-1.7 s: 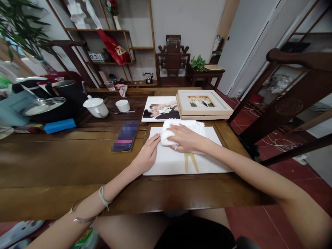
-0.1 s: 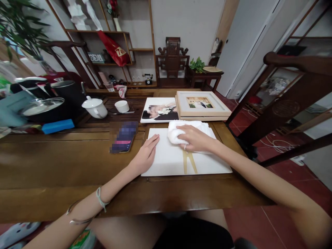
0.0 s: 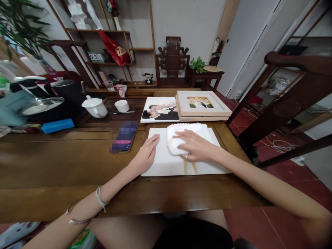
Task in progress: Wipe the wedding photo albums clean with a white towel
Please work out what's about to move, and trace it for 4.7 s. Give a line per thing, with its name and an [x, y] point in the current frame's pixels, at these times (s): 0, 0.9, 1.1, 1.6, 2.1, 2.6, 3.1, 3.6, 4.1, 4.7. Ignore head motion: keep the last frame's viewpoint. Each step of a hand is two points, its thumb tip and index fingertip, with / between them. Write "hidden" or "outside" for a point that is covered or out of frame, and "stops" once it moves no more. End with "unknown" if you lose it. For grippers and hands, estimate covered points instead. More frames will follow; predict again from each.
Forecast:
white towel: [189, 140] [198, 136] [211, 137] [205, 133] [214, 161] [208, 136] [218, 158] [204, 152] [202, 143] [202, 150]
right hand: [182, 156]/[179, 152] [190, 141]/[192, 141] [205, 142]/[205, 143] [201, 143]/[201, 143] [221, 181]/[223, 183] [207, 147]/[212, 148] [216, 167]/[222, 168] [201, 171]/[201, 172] [194, 159]/[193, 157] [195, 165]/[195, 164]

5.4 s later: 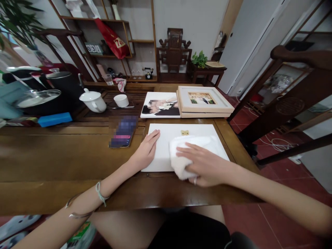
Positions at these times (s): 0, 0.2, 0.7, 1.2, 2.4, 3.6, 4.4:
white towel: [193, 155] [193, 136] [183, 165] [181, 151] [187, 156] [182, 138] [205, 130]
right hand: [189, 179]/[187, 173] [184, 147]/[183, 145] [169, 186]/[166, 177] [166, 171]/[162, 162] [184, 178]/[181, 174] [170, 135]/[171, 137] [194, 127]/[193, 128]

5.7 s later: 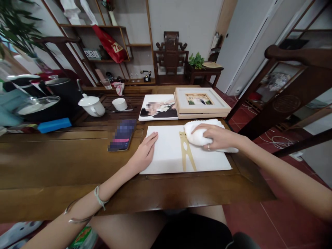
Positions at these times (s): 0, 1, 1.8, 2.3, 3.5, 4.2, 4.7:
white towel: [206, 135] [210, 143] [202, 153] [193, 151] [191, 151] [180, 160] [179, 156]
right hand: [204, 147]/[208, 146] [207, 151]/[212, 151] [199, 162]/[199, 163] [194, 167]/[188, 166] [185, 171]/[181, 167] [169, 181]/[165, 175] [165, 178]/[162, 170]

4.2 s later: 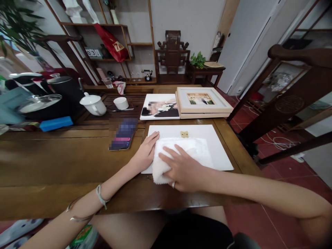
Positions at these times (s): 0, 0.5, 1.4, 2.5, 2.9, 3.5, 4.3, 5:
white towel: [182, 160] [181, 156] [189, 160] [199, 131] [217, 135] [212, 145] [207, 132] [212, 145]
right hand: [170, 181]/[167, 175] [167, 177]/[163, 170] [185, 182]/[181, 176] [184, 126]/[186, 129] [207, 136]/[213, 137] [213, 164]/[217, 164] [200, 142]/[211, 140] [204, 155]/[209, 156]

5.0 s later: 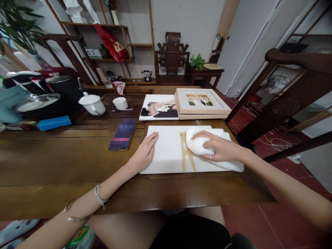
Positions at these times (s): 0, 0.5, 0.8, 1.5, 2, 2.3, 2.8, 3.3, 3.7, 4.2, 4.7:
white towel: [210, 146] [197, 158] [195, 145] [192, 147] [185, 150] [183, 158] [179, 147] [180, 144] [167, 130] [191, 133] [208, 134]
right hand: [202, 156]/[207, 157] [191, 177]/[191, 175] [184, 159]/[186, 158] [178, 160]/[179, 157] [172, 170]/[171, 165] [170, 178]/[168, 172] [166, 165]/[164, 160] [166, 151]/[166, 150] [152, 126]/[157, 130] [177, 130]/[181, 132] [197, 140]/[202, 139]

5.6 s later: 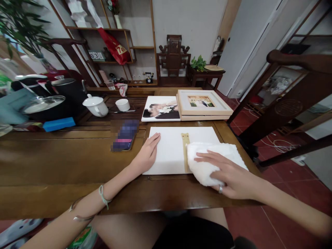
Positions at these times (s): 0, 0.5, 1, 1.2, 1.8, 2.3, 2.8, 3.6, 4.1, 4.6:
white towel: [215, 163] [202, 137] [195, 153] [192, 136] [183, 149] [181, 161] [170, 135] [219, 141] [197, 140] [193, 145]
left hand: [157, 146]/[163, 137] [157, 146]/[163, 137] [157, 146]/[162, 137] [157, 146]/[162, 137] [157, 147]/[162, 137] [157, 146]/[163, 137] [146, 133]/[148, 129] [155, 146]/[152, 132] [152, 140]/[151, 131] [154, 141]/[152, 131]
right hand: [212, 181]/[211, 184] [190, 144]/[191, 144] [186, 169]/[183, 167] [179, 144]/[177, 143] [168, 162]/[165, 157] [167, 177]/[164, 172] [159, 148]/[157, 146] [206, 144]/[205, 144] [186, 151]/[181, 149] [183, 161]/[178, 159]

